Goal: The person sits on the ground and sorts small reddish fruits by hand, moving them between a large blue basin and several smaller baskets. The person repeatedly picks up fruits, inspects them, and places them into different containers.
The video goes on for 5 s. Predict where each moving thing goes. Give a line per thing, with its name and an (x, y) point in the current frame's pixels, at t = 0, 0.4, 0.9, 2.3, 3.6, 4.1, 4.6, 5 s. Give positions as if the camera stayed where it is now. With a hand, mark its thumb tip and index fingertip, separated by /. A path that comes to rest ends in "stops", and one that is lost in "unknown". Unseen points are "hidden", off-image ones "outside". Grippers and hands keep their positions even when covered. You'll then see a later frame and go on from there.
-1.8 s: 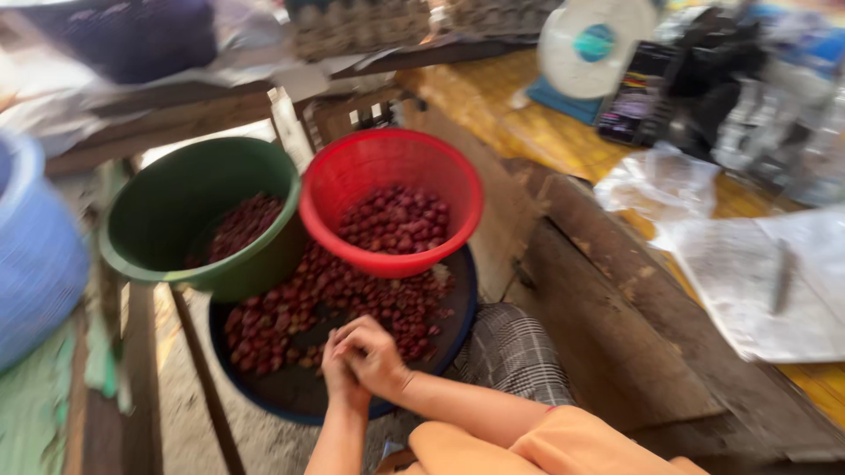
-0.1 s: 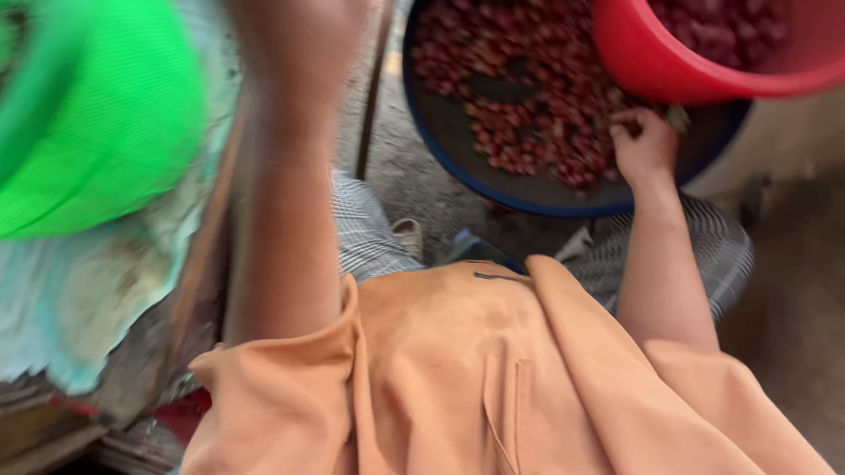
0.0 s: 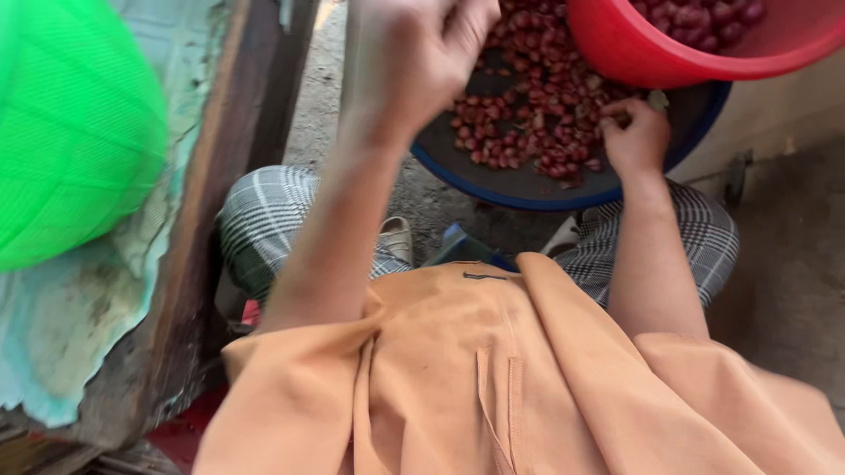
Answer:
handful of red shallots: hidden hidden hidden hidden (454, 79) (466, 76) (445, 47) (445, 38)
right hand: (598, 115)/(603, 105) (544, 113)/(560, 103) (531, 132)/(542, 117) (530, 90)/(540, 80) (499, 63)/(496, 58) (490, 88)/(491, 73) (475, 137)/(480, 126) (481, 119)/(482, 124)

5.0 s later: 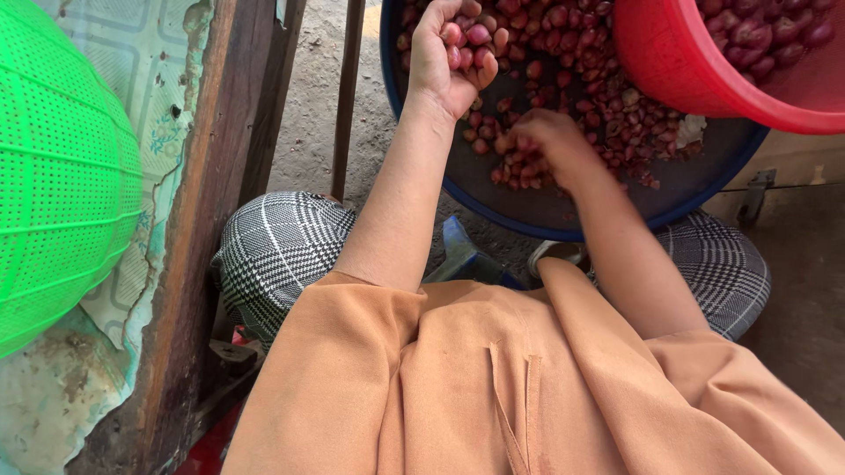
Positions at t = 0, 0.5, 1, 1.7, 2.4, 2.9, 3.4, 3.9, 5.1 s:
handful of red shallots: (470, 42) (469, 43) (469, 37) (544, 72) hidden hidden hidden hidden hidden
left hand: outside/(471, 13) outside/(470, 9) outside/(468, 3) (527, 15)/(551, 13) unknown
right hand: (500, 134)/(500, 138) (489, 136)/(489, 128) (475, 97)/(485, 76) (592, 9)/outside unknown

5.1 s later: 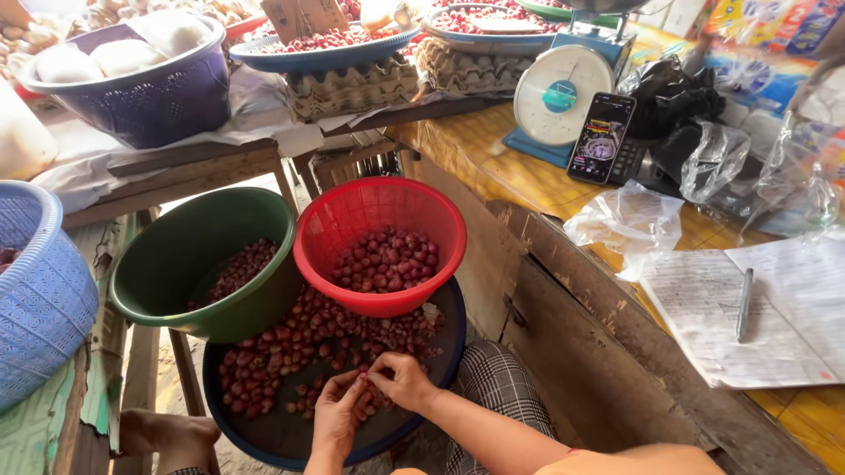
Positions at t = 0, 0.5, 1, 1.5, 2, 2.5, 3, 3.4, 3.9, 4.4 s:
small pink shallot: (363, 377) (368, 382) (367, 375) (363, 344) (336, 371) (326, 399) hidden hidden hidden hidden
left hand: (361, 370)/(359, 365) (363, 372)/(363, 367) (359, 365)/(364, 361) (356, 346)/(357, 333) (325, 363)/(323, 369) (314, 375)/(325, 381) (369, 359)/(372, 359) (362, 356)/(361, 356) (333, 358)/(339, 357) (301, 359)/(320, 351)
right hand: (363, 372)/(367, 372) (364, 376)/(367, 376) (359, 367)/(360, 368) (372, 330)/(370, 330) (418, 318)/(419, 313) (390, 371)/(390, 358) (367, 366)/(367, 362) (358, 351)/(359, 352) (374, 376)/(371, 364) (343, 322)/(321, 296)

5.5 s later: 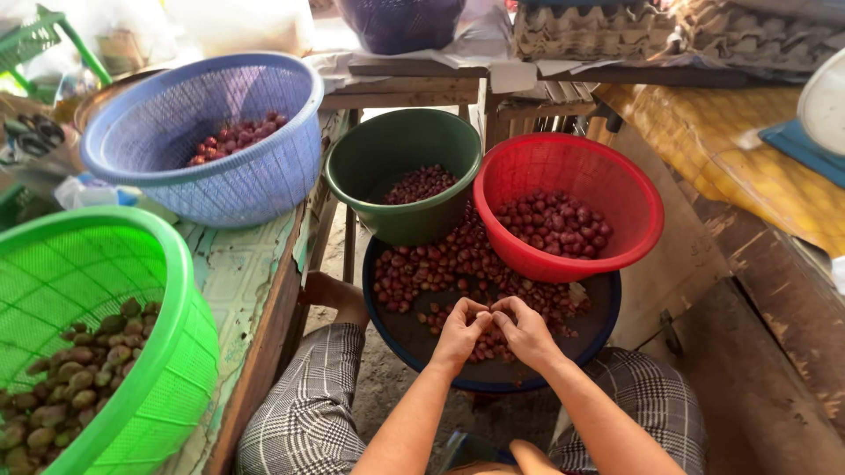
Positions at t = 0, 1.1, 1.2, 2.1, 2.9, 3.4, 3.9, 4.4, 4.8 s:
small pink shallot: (485, 317) (468, 321) (475, 317) (327, 144) hidden hidden hidden hidden hidden
left hand: (489, 311)/(487, 311) (454, 293)/(465, 292) (457, 293)/(466, 292) (453, 297)/(448, 289) (460, 309)/(458, 299) (480, 312)/(483, 314) (458, 315)/(469, 320) (475, 320)/(480, 323) (501, 341)/(512, 335)
right hand: (496, 313)/(496, 315) (502, 313)/(501, 316) (490, 323)/(494, 314) (372, 180)/(376, 177) (490, 302)/(489, 294) (472, 296)/(474, 296) (567, 312)/(568, 304) (554, 348)/(551, 327) (548, 317)/(545, 314)

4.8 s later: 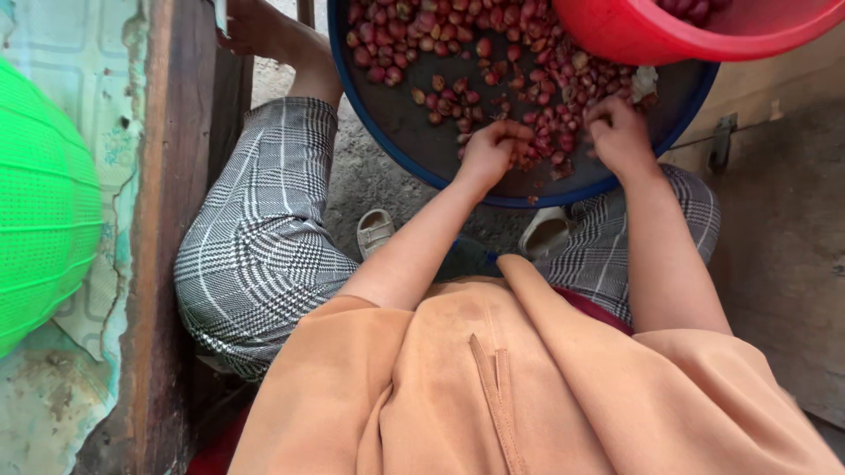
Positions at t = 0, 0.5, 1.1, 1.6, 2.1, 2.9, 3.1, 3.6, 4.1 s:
small pink shallot: hidden (542, 119) outside hidden hidden hidden hidden hidden hidden
left hand: (514, 139)/(530, 132) (537, 113)/(537, 117) (439, 40)/(446, 30) (392, 22)/(449, 14) (454, 96)/(472, 89) (449, 66)/(455, 65) (446, 68)/(452, 65) (472, 71)/(475, 67) (494, 96)/(490, 87)
right hand: (585, 118)/(581, 113) (539, 123)/(550, 99) outside (491, 52)/(483, 45) (530, 122)/(527, 101) (497, 74)/(500, 61) (499, 52)/(489, 38) (471, 87)/(474, 69) (484, 89)/(483, 69)

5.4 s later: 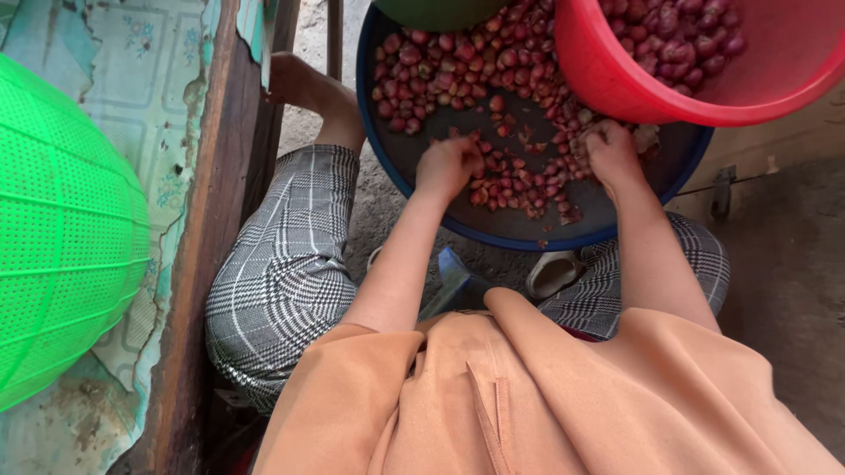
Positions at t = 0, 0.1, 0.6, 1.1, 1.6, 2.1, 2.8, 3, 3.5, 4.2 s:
small red shallot: hidden hidden hidden hidden hidden hidden hidden (491, 140) (533, 146) (533, 151)
left hand: (476, 159)/(476, 159) (471, 171)/(479, 169) (482, 133)/(478, 135) (452, 118)/(446, 114) (445, 153)/(454, 133) (411, 104)/(422, 108) (463, 151)/(456, 148) (480, 136)/(491, 140) (523, 138)/(531, 135) (531, 142)/(524, 142)
right hand: (583, 127)/(575, 127) (577, 135)/(569, 129) (576, 128)/(573, 136) (564, 116)/(562, 127) (472, 134)/(474, 127) (477, 144)/(479, 130) (590, 170)/(594, 161) (541, 164)/(545, 148) (539, 148)/(538, 131) (537, 157)/(541, 147)

